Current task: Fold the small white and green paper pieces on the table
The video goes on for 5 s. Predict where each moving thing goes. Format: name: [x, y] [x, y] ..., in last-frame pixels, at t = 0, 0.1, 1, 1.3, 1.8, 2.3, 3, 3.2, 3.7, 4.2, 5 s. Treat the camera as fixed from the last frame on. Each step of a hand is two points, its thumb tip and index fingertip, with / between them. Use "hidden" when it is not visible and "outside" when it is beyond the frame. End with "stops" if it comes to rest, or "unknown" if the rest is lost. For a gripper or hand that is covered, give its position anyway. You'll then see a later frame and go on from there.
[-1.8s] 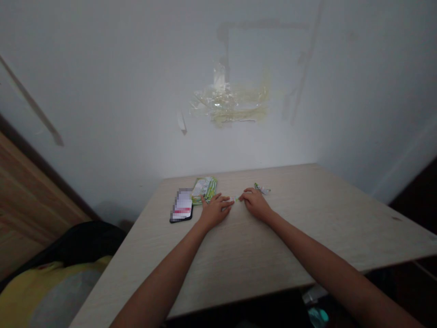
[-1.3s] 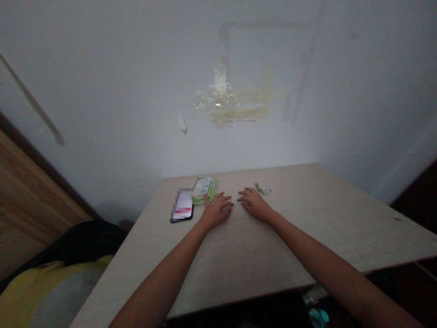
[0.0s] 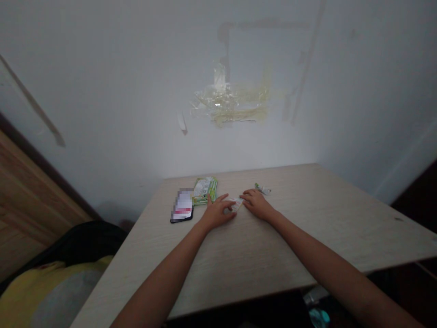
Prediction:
left hand: [236, 215]/[235, 211] [236, 215]/[235, 210] [228, 207]/[229, 207] [227, 206]/[229, 206] [227, 206]/[227, 207] [227, 203]/[225, 205] [227, 201]/[225, 204] [227, 201]/[225, 205] [227, 202]/[226, 200] [230, 206]/[234, 203] [231, 208]/[233, 204]

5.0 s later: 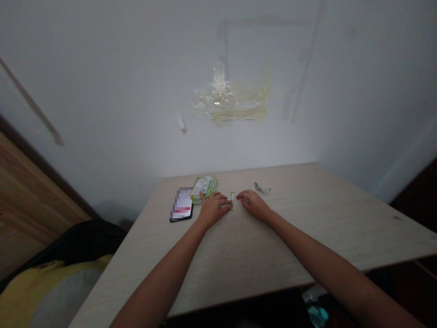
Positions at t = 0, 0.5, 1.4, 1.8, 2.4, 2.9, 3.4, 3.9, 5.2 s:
right hand: [242, 200]/[237, 199] [241, 201]/[238, 200] [238, 197]/[236, 195] [241, 196]/[237, 193] [240, 197]/[238, 194] [239, 200]/[237, 198] [240, 201]/[237, 200] [241, 206]/[237, 204] [241, 209]/[238, 211]

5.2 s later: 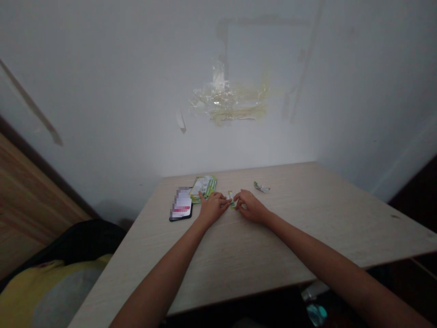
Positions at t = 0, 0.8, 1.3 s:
right hand: [240, 208]/[238, 210] [244, 201]/[239, 199] [242, 202]/[238, 200]

